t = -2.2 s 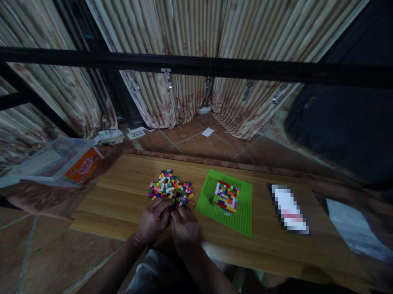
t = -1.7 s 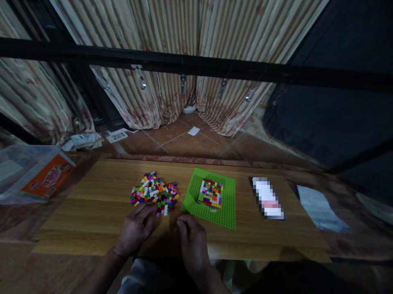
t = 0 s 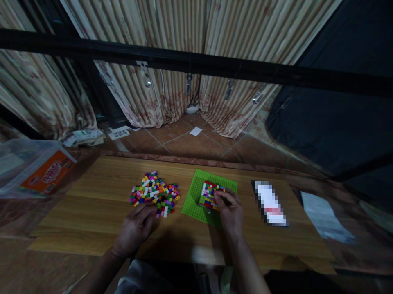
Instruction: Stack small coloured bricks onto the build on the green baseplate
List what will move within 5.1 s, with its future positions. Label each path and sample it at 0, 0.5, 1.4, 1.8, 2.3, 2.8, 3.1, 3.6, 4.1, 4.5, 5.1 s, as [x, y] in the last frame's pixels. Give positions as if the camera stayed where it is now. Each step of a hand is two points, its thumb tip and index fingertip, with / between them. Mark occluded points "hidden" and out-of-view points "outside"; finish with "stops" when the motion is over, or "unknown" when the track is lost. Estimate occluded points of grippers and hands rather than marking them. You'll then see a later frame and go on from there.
small reddish-pink brick: hidden hidden hidden [169, 214] [182, 215] [217, 195] [216, 194] [217, 195] [220, 193] [218, 192] hidden
right hand: [217, 195]/[215, 194] [215, 195]/[217, 192] [215, 200]/[215, 194] [172, 215]/[168, 216] [183, 215]/[179, 216] [221, 199]/[217, 196] [218, 196]/[216, 195] [219, 197]/[217, 195] [220, 192]/[227, 188] [219, 192]/[225, 188] [208, 200]/[208, 192]

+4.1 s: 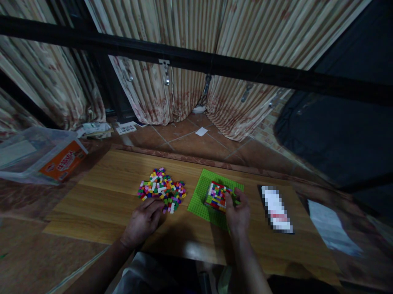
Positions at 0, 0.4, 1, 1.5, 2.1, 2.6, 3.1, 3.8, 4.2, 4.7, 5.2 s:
small coloured brick: hidden hidden hidden [178, 200] [229, 199] [225, 195] [223, 195] [227, 195] [228, 196] hidden hidden
right hand: [228, 193]/[234, 189] [226, 193]/[231, 189] [216, 200]/[216, 192] [181, 201]/[176, 201] [230, 204]/[228, 199] [228, 198]/[224, 196] [225, 198]/[225, 195] [228, 194]/[231, 191] [227, 194]/[229, 191] [212, 203]/[211, 199] [172, 197]/[168, 195]

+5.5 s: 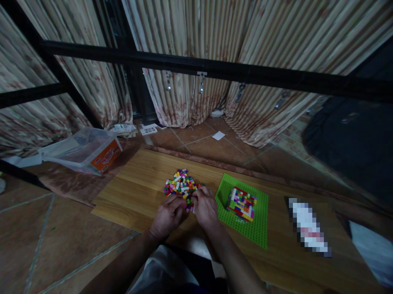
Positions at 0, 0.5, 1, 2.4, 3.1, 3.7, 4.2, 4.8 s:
small dark red brick: hidden [193, 196] [214, 198] [254, 204] [251, 202] [253, 200] [250, 200] hidden
right hand: [195, 197]/[191, 199] [195, 198]/[190, 200] [216, 201]/[215, 198] [257, 207]/[256, 202] [252, 204]/[249, 202] [254, 199]/[254, 198] [253, 199]/[254, 197] [209, 209]/[203, 205]

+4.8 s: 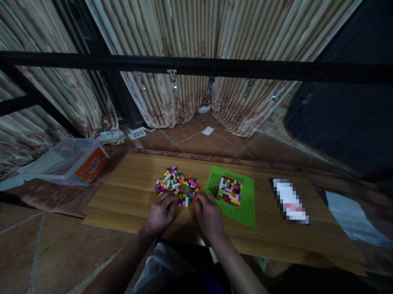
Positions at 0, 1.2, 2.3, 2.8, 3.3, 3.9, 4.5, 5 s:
small purple brick: [196, 196] [231, 196] [232, 186] [229, 186] [228, 186] hidden hidden hidden
small magenta brick: hidden [199, 219] [199, 219] [199, 219] [199, 219] [198, 218] [231, 193] [228, 188]
right hand: [199, 202]/[193, 198] [236, 196]/[232, 194] [233, 188]/[230, 185] [231, 186]/[228, 188] [229, 189]/[226, 189] [199, 219]/[195, 223] [234, 194]/[231, 193] [231, 188]/[230, 189]

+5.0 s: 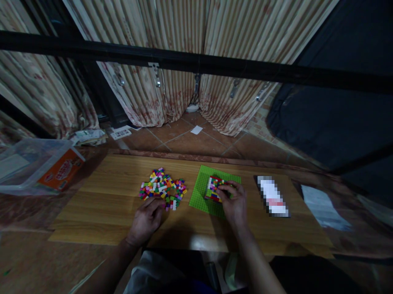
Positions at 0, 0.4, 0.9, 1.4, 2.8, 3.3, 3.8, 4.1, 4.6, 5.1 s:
long white brick: [174, 205] [174, 205] [174, 205] [174, 205] [179, 208] [207, 211] [230, 201] [223, 195] [218, 193] [218, 192]
right hand: [219, 188]/[219, 189] [219, 189]/[219, 190] [224, 191]/[222, 189] [185, 215]/[182, 213] [182, 209]/[182, 214] [210, 213]/[206, 209] [235, 204]/[232, 201] [227, 197]/[223, 195] [221, 194]/[215, 190] [220, 194]/[214, 189]

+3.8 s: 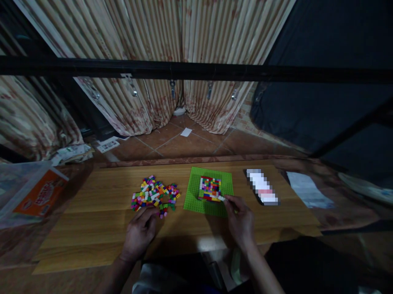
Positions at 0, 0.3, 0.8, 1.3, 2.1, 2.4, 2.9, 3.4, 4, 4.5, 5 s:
pile of loose coloured bricks: [155, 194] [155, 194] [155, 194] [155, 194] [155, 194] [155, 194] [157, 196] [160, 195] [164, 199] stops
long white brick: [222, 198] [214, 194] [210, 192] stops
long green brick: hidden hidden hidden hidden hidden hidden hidden [167, 210] [185, 211] [189, 210] [214, 188]
left hand: [156, 215]/[160, 213] [155, 215]/[160, 213] [155, 216]/[160, 213] [155, 215]/[160, 213] [154, 216]/[161, 214] [145, 216]/[154, 208] [142, 206]/[137, 196] [158, 199]/[151, 189] [150, 179]/[149, 175] [160, 185]/[164, 180] [161, 185]/[161, 179]
right hand: [227, 201]/[224, 198] [218, 196]/[214, 194] [213, 193]/[207, 191] [212, 193]/[206, 190] [210, 211]/[204, 206] [180, 221]/[175, 223] [166, 215]/[164, 217] [172, 216]/[167, 220] [195, 219]/[189, 220] [195, 216]/[189, 216] [217, 189]/[214, 188]

